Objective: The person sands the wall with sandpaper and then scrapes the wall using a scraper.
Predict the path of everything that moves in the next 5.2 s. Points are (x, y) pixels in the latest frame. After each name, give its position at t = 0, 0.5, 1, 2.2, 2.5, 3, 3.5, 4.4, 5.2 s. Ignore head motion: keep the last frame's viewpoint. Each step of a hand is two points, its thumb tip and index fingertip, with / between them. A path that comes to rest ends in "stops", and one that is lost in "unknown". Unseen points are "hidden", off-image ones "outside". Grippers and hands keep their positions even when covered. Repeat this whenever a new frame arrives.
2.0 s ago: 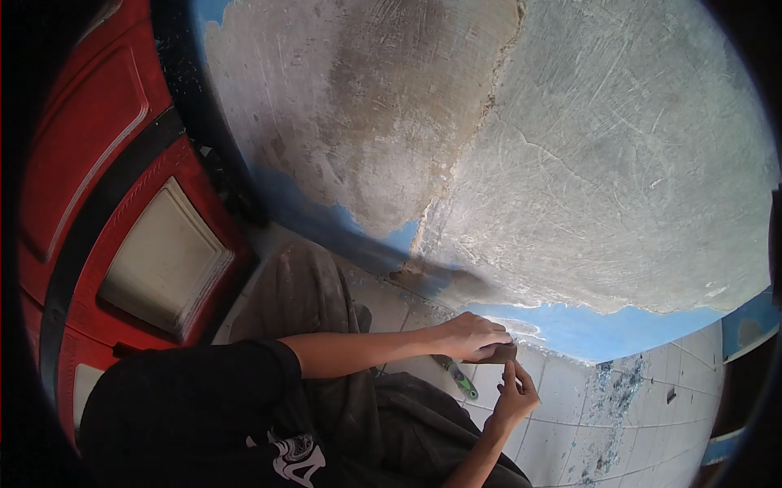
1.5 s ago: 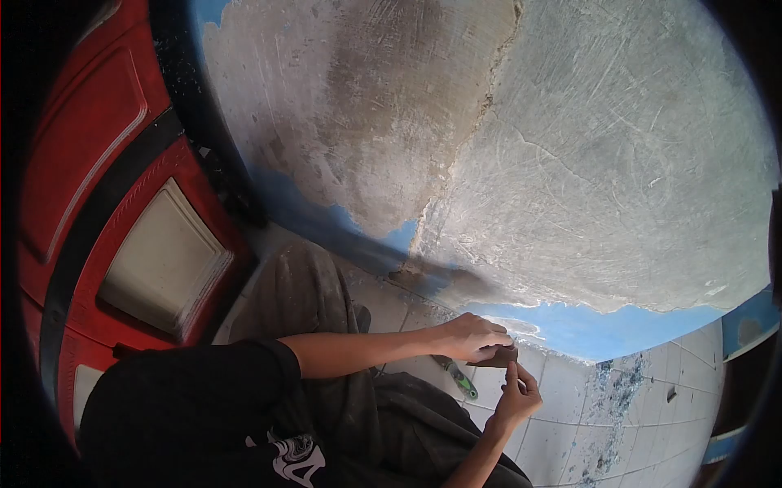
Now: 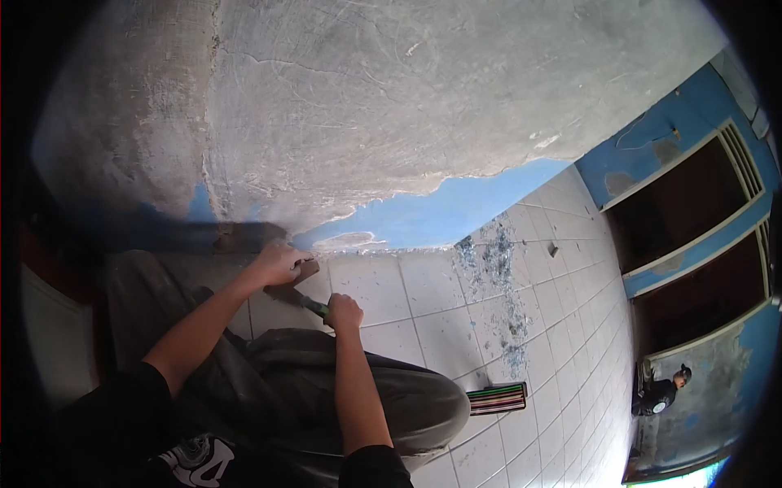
brown piece of sandpaper: (304, 271) (295, 249) (302, 252) (310, 264) (311, 266) (310, 267) (309, 270) (300, 284) (285, 283)
green-handled metal scraper: (313, 306) (329, 273) (402, 225) (402, 222) (375, 225) (416, 219) (443, 223) (413, 236) (348, 265)
left hand: (303, 268)/(310, 261) (288, 245)/(290, 244) (296, 251)/(293, 255) (305, 264)/(303, 265) (306, 264)/(302, 268) (308, 267)/(301, 270) (311, 270)/(302, 272) (308, 290)/(298, 287) (302, 254)/(306, 271)
right hand: (328, 317)/(333, 304) (337, 260)/(346, 260) (423, 235)/(449, 233) (418, 229)/(445, 237) (389, 229)/(411, 230) (433, 231)/(455, 239) (457, 238)/(478, 248) (412, 233)/(437, 237) (334, 265)/(356, 259)

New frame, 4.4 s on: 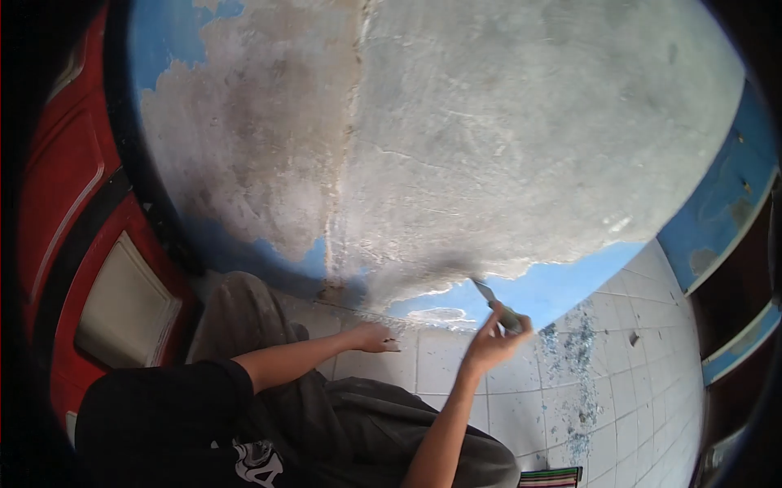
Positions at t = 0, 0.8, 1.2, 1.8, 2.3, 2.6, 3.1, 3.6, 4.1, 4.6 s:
green-handled metal scraper: (496, 306) (439, 333) (433, 341) (499, 318) (508, 299) (472, 302) (505, 296) (508, 294) (512, 291) (505, 292)
left hand: (396, 349)/(387, 346) (398, 316)/(398, 332) (408, 308)/(408, 328) (416, 322)/(409, 338) (415, 337)/(406, 349) (415, 341)/(402, 349) (416, 344)/(404, 348) stops
right hand: (496, 306)/(517, 312) (425, 331)/(445, 329) (425, 340)/(433, 340) (501, 312)/(500, 313) (524, 298)/(523, 296) (483, 298)/(487, 297) (511, 294)/(513, 292) (515, 293)/(518, 291) (517, 291)/(519, 290) (508, 293)/(510, 290)

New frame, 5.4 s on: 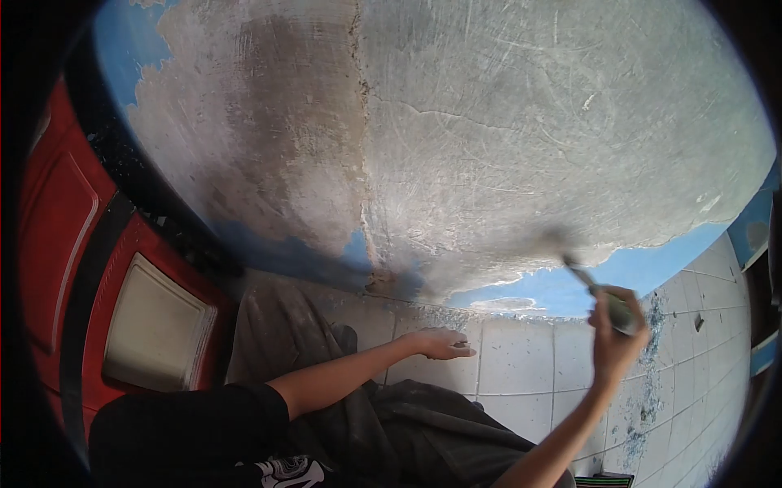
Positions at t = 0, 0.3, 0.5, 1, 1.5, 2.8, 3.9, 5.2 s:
green-handled metal scraper: (599, 293) (619, 295) (601, 295) (612, 290) (566, 295) (581, 288) (565, 294) (533, 291)
right hand: (600, 297)/(604, 291) (621, 299)/(623, 291) (608, 299)/(610, 292) (618, 295)/(620, 286) (574, 297)/(577, 290) (586, 287)/(588, 289) (562, 296)/(570, 290) (542, 301)/(548, 286)

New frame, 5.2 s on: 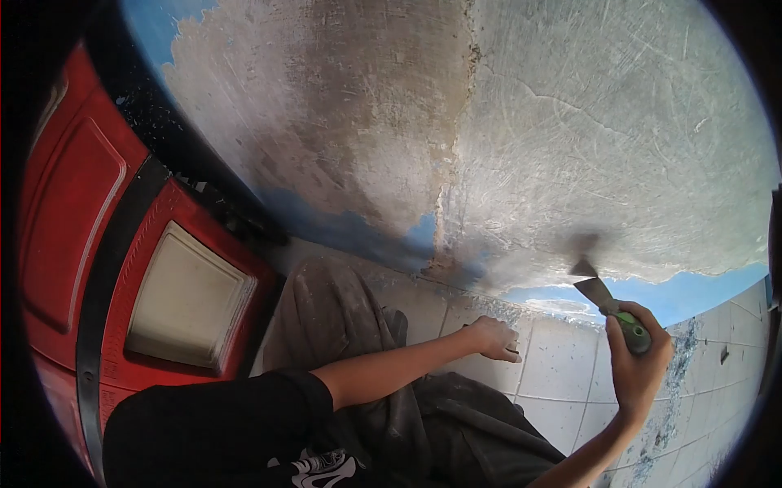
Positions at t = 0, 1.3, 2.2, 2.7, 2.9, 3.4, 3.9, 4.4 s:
brown piece of sandpaper: (511, 349) (506, 354) (502, 354) (503, 355) (504, 355) (503, 355) (503, 354) (490, 353)
green-handled metal scraper: (611, 310) (613, 312) (642, 318) (637, 315) stops
left hand: (516, 363)/(503, 346) (506, 376)/(500, 350) (503, 376)/(496, 350) (503, 376)/(495, 351) (504, 376)/(497, 351) (503, 377)/(496, 351) (504, 376)/(496, 350) (491, 376)/(489, 356)
right hand: (618, 322)/(625, 307) (615, 323)/(619, 310) (655, 326)/(653, 315) (649, 320)/(646, 310) (646, 315)/(641, 306) stops

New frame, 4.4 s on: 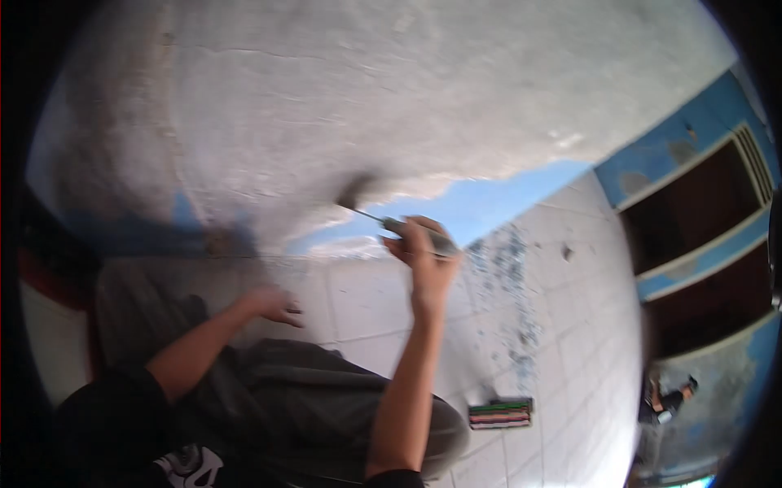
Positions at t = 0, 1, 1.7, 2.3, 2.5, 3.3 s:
brown piece of sandpaper: (292, 310) (295, 305) (288, 316) (289, 314) (256, 301) (292, 312)
green-handled metal scraper: (395, 227) (386, 258) (296, 290) (298, 258) (290, 261) (314, 255)
right hand: (413, 223)/(408, 218) (401, 264)/(396, 258) (294, 293)/(282, 308) (306, 245)/(287, 263) (300, 255)/(281, 276) (318, 250)/(299, 268)

